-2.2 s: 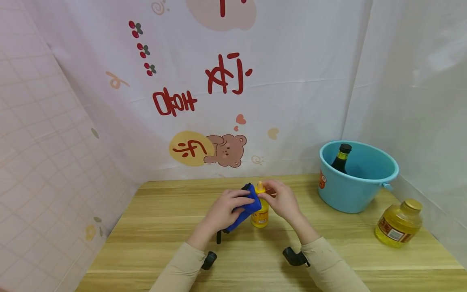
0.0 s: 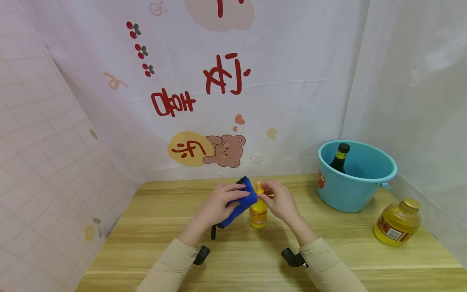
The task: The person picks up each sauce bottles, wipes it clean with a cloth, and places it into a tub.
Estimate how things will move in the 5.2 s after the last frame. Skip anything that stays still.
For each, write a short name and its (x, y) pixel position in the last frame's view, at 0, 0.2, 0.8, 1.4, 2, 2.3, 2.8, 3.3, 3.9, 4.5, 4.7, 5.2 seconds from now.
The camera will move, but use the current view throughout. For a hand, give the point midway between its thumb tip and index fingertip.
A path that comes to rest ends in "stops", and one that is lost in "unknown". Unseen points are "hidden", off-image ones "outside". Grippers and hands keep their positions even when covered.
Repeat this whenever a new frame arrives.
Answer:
blue cloth: (239, 203) (241, 204) (241, 211) (239, 220) (238, 226) (237, 226) (232, 217) (231, 205) (242, 205) (244, 208) (243, 209) (239, 214)
left hand: (245, 200) (247, 203) (246, 212) (244, 221) (246, 227) (244, 226) (239, 215) (236, 202) (247, 204) (250, 207) (249, 208) (245, 211)

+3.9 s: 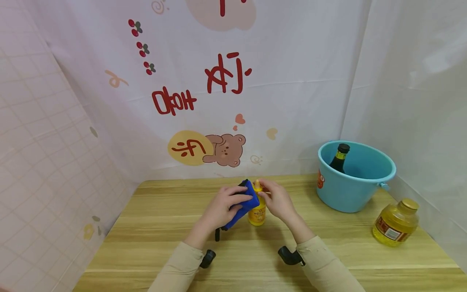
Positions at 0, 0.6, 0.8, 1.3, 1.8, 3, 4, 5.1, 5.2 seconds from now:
blue cloth: (242, 204) (244, 208) (243, 208) (239, 213) (238, 217) (232, 205) (242, 207) (238, 220) (238, 221)
left hand: (248, 203) (250, 207) (249, 207) (245, 210) (244, 217) (239, 203) (248, 207) (244, 221) (245, 222)

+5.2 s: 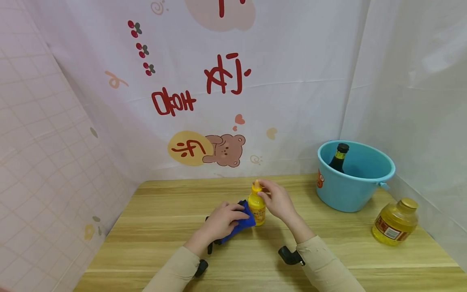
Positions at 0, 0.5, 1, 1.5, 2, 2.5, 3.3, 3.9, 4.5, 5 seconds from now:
blue cloth: (238, 221) (237, 224) (233, 221) (231, 215) (231, 213) (239, 213) (247, 216) stops
yellow squeeze bottle: (257, 206) (257, 206) (257, 205) (257, 205) (264, 206) (308, 174) (366, 153) (361, 166) (358, 169) (357, 170)
left hand: (245, 222) (245, 225) (239, 221) (237, 213) (236, 210) (244, 210) (252, 214) stops
right hand: (257, 188) (257, 188) (255, 189) (255, 190) (265, 192) (318, 159) (378, 135) (368, 151) (367, 158) (365, 162)

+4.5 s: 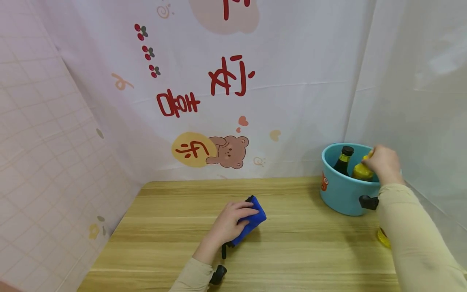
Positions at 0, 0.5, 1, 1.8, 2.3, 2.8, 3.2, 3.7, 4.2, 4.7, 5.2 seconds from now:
blue cloth: (249, 220) (249, 220) (253, 220) (257, 220) stops
clear bottle of yellow oil: (383, 237) (383, 237) (383, 237) (383, 237) (383, 237) (383, 237) (383, 237) (409, 227) (409, 225) (402, 229) (373, 221)
left hand: (255, 218) (255, 219) (259, 219) (262, 219) (262, 219) (265, 219) (266, 219) (266, 219) (265, 220) (264, 218) (263, 215)
right hand: (372, 161) (371, 165) (370, 155) (380, 158) (401, 173) (411, 188) (411, 198) (413, 206) (414, 208) (411, 210) (376, 204)

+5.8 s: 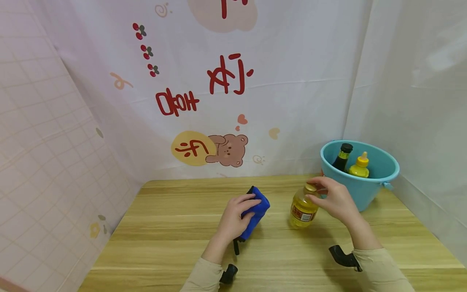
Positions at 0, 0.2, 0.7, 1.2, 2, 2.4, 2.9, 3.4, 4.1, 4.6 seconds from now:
blue cloth: (254, 212) (252, 211) (247, 209) (244, 207) (243, 202) (247, 201) (248, 202) (245, 206) (242, 212) (242, 218)
clear bottle of yellow oil: (304, 206) (292, 205) (275, 204) (268, 205) (266, 203) (264, 204) (264, 204) (264, 203) (264, 204) hidden
left hand: (258, 209) (256, 207) (252, 203) (248, 202) (248, 197) (253, 198) (253, 201) (251, 204) (249, 210) (248, 218)
right hand: (309, 191) (295, 190) (276, 189) (266, 190) stops

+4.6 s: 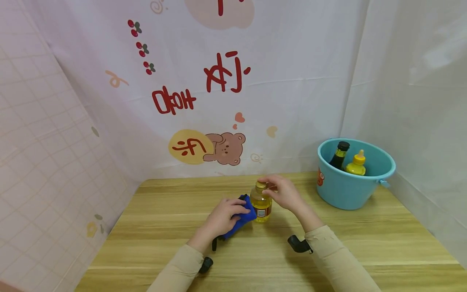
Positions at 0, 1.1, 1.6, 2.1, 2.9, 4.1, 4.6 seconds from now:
blue cloth: (239, 217) (240, 220) (233, 205) (244, 196) (244, 204) (242, 212) (242, 219)
left hand: (245, 216) (248, 221) (240, 202) (251, 194) (251, 203) (248, 211) (248, 218)

